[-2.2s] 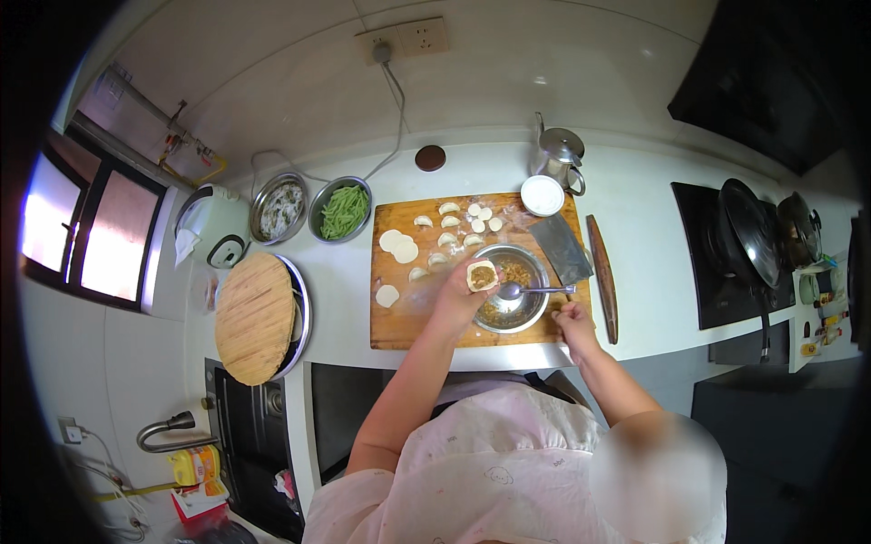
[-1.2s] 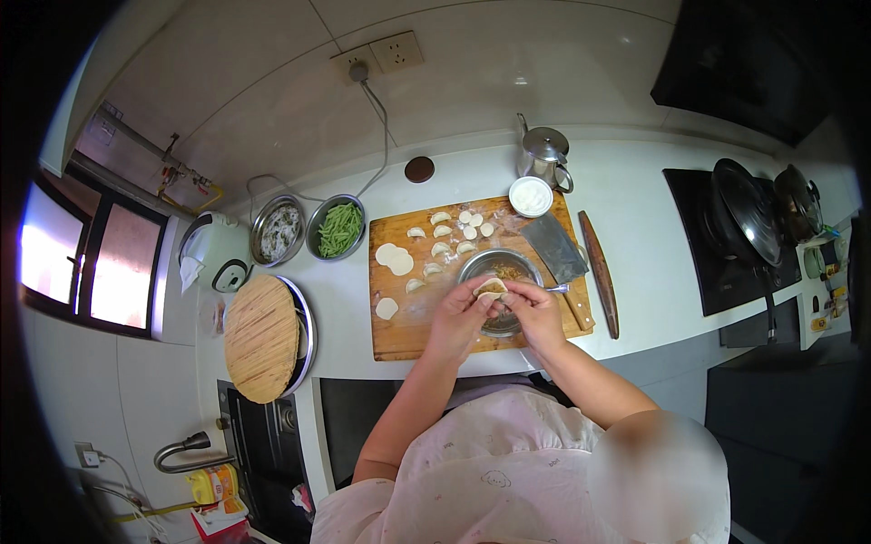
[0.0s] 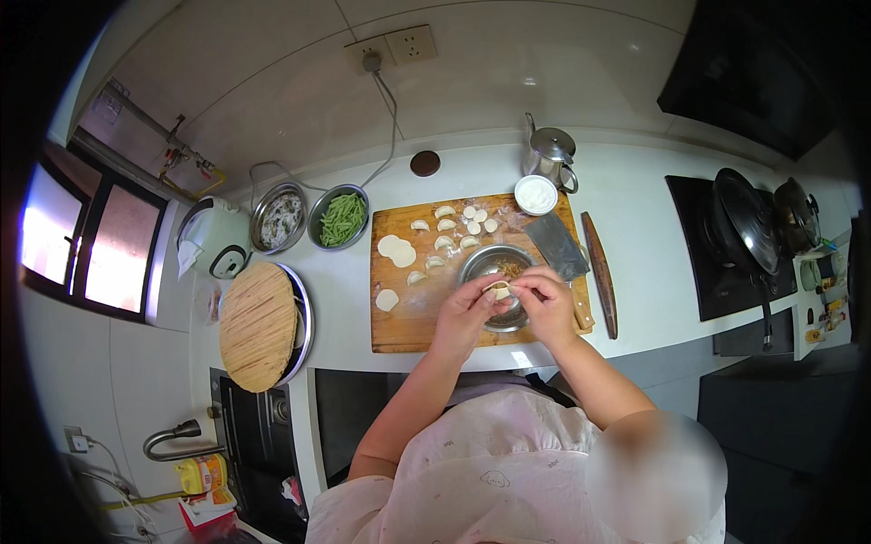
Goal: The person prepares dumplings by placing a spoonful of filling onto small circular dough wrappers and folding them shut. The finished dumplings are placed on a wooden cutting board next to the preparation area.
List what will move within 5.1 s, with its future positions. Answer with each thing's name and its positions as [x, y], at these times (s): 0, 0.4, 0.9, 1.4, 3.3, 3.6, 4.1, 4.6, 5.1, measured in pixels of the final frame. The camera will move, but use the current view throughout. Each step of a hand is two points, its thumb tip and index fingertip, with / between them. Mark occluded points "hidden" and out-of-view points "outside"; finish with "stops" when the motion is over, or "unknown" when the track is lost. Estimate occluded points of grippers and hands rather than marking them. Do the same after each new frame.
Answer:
left hand: [492, 292]/[499, 276] [491, 293]/[496, 275] [495, 304]/[497, 273] [506, 306]/[506, 271] [502, 306]/[507, 287] [507, 305]/[514, 293] [507, 303]/[512, 296] [503, 289]/[506, 265] [498, 281]/[502, 264]
right hand: [513, 290]/[513, 280] [508, 297]/[506, 283] [510, 296]/[508, 283] [512, 292]/[511, 284] [507, 295]/[503, 278] [510, 286]/[507, 277] [504, 290]/[504, 286] [506, 273]/[513, 278] [502, 270]/[508, 277]

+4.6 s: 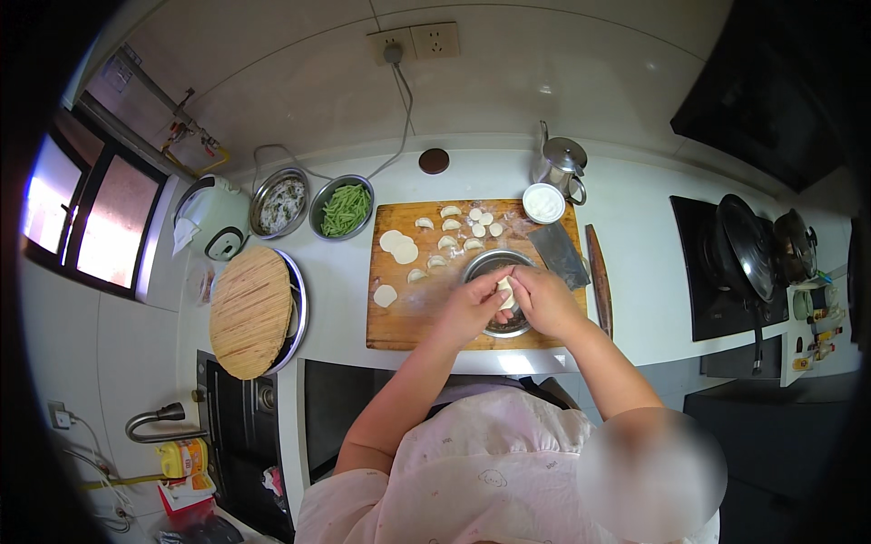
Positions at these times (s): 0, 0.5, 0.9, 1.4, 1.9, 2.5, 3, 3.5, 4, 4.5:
filled dumpling: [506, 291] [499, 284] [497, 282] [496, 280] [469, 287] [432, 285] [430, 238] hidden hidden hidden
left hand: [507, 295]/[511, 271] [503, 286]/[508, 269] [496, 282]/[497, 261] [490, 280]/[496, 266] [459, 285]/[476, 273] [400, 291]/[411, 286] [362, 294]/[361, 289] [361, 286]/[362, 282] [360, 291]/[362, 286] [369, 294]/[373, 290]
right hand: [513, 279]/[519, 285] [508, 276]/[514, 283] [511, 282]/[517, 289] [515, 279]/[514, 266] [476, 282]/[471, 278] [438, 293]/[427, 281] [436, 241]/[431, 234] [419, 246]/[413, 240] stops

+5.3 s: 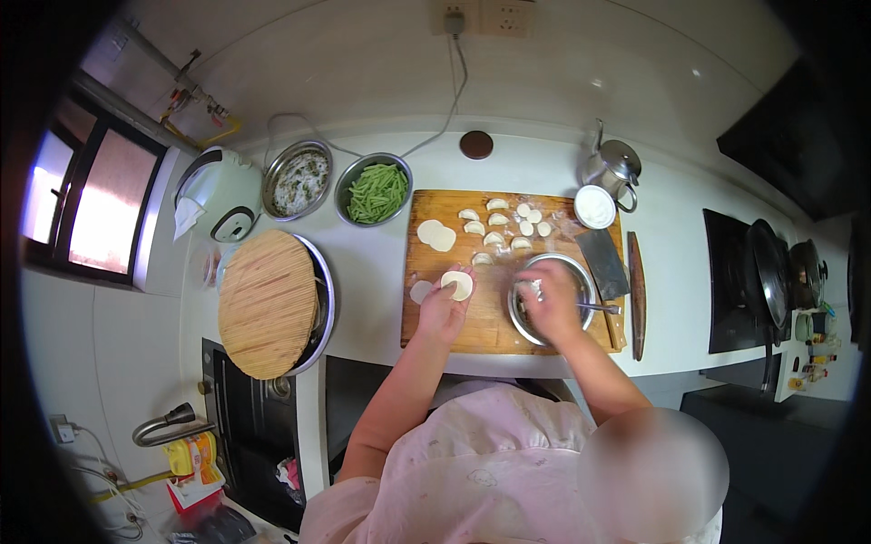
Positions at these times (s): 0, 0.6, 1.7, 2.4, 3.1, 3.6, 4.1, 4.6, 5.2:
round dumpling wrapper: [457, 286] [495, 300] [496, 306] [496, 307] [496, 307] [497, 306] [523, 295] [548, 287] [539, 290]
metal spoon: [588, 306] [567, 301] [568, 314] [572, 317] [560, 317] [553, 306] [583, 296] [557, 310] [569, 318]
left hand: [454, 280]/[459, 267] [485, 292]/[488, 287] [483, 299]/[489, 292] [485, 300]/[491, 292] [484, 300]/[491, 292] [486, 300]/[492, 292] [511, 288]/[516, 281] [525, 269]/[545, 266] [507, 270]/[539, 273]
right hand: [524, 288]/[525, 277] [592, 295]/[591, 291] [578, 325]/[575, 315] [581, 324]/[577, 318] [563, 320]/[554, 315] [565, 305]/[553, 302] [600, 297]/[584, 291] [563, 341]/[562, 320] [577, 345]/[574, 329]

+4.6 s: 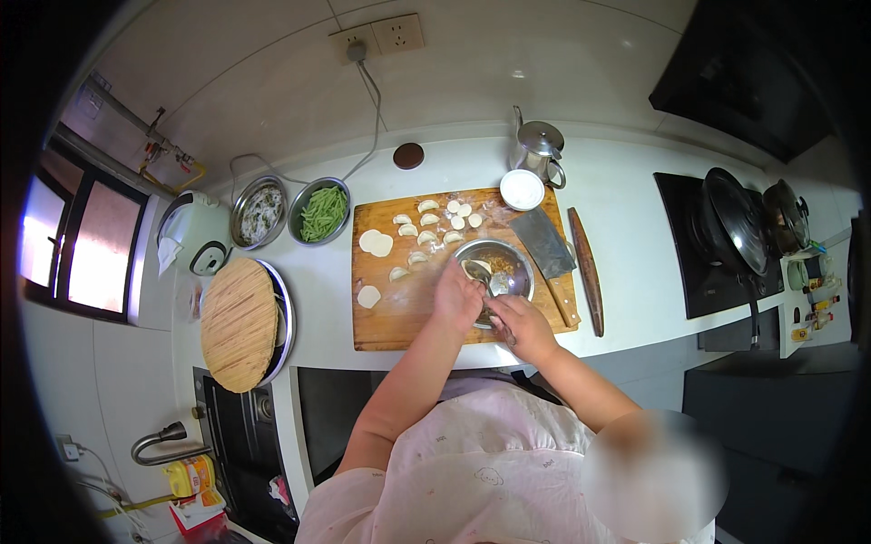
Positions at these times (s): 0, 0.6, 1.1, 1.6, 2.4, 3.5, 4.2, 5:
round dumpling wrapper: [474, 271] [462, 273] [461, 277] [467, 278] [465, 282] [459, 289] [464, 289] [459, 275]
metal spoon: [489, 292] [484, 307] [493, 322] [502, 323] [492, 342] [496, 337] [481, 325] [512, 290]
left hand: [452, 259]/[474, 253] [433, 262]/[465, 259] [434, 266]/[460, 259] [442, 266]/[467, 261] [439, 271]/[462, 263] [437, 277]/[459, 273] [443, 274]/[466, 272] [472, 287]/[464, 259]
right hand: [496, 321]/[489, 299] [509, 322]/[497, 304] [522, 310]/[512, 297] [522, 309]/[514, 295] [531, 307]/[522, 295] [545, 279]/[536, 279] [518, 280]/[511, 283] [524, 280]/[520, 274]

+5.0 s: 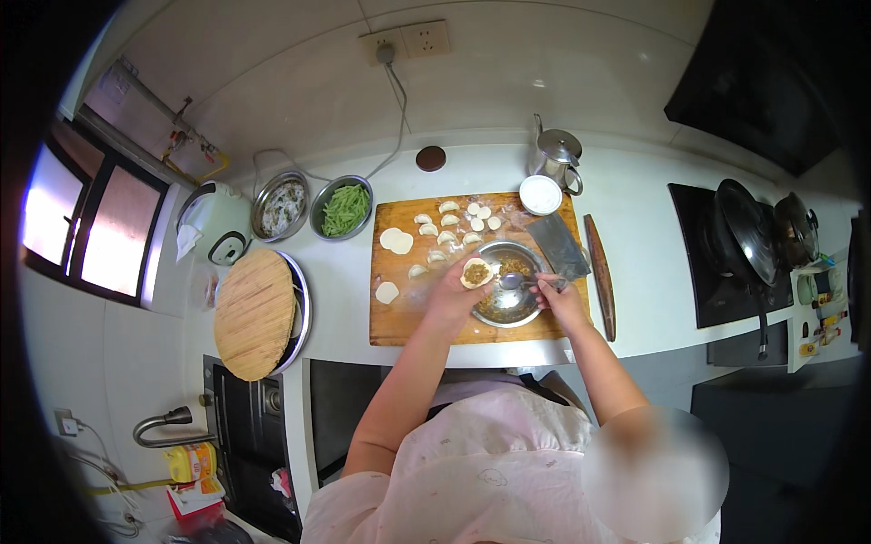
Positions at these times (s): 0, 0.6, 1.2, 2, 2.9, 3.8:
round dumpling wrapper: [478, 273] [493, 273] [498, 279] [497, 280] [505, 284] [502, 286]
left hand: [490, 285]/[483, 258] [503, 284]/[498, 259] [501, 286]/[502, 266] [496, 287]/[500, 267] [496, 287]/[503, 270] [507, 296]/[505, 259]
right hand: [540, 282]/[536, 277] [551, 286]/[557, 268] [508, 283]/[504, 269] [516, 283]/[514, 267] [517, 288]/[514, 273] [516, 289]/[517, 277]

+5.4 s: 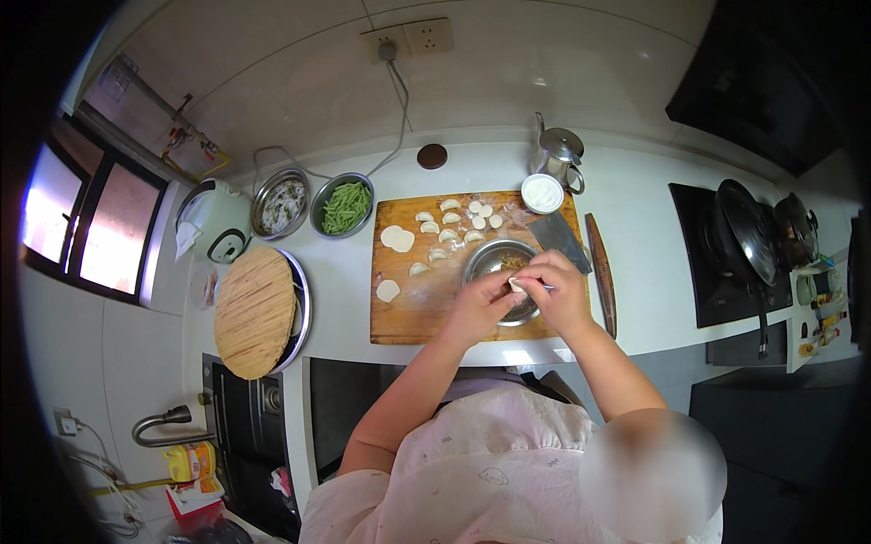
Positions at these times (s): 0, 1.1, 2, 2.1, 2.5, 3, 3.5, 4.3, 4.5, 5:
round dumpling wrapper: [517, 286] [510, 290] [507, 281] [505, 282] [509, 281] [508, 272] [495, 274] [434, 287] [422, 269] [424, 257]
left hand: [520, 295]/[525, 279] [513, 292]/[518, 268] [509, 282]/[513, 269] [506, 282]/[510, 267] [508, 282]/[514, 265] [503, 274]/[509, 261] [470, 265]/[495, 257] [409, 269]/[429, 264] [385, 271]/[400, 269] [354, 279]/[356, 276]
right hand: [519, 286]/[520, 272] [519, 279]/[522, 281] [526, 273]/[531, 279] [523, 275]/[527, 282] [525, 274]/[528, 280] [522, 280]/[528, 284] [510, 270]/[512, 265] [433, 291]/[425, 281] [427, 275]/[416, 263] [428, 260]/[421, 254]

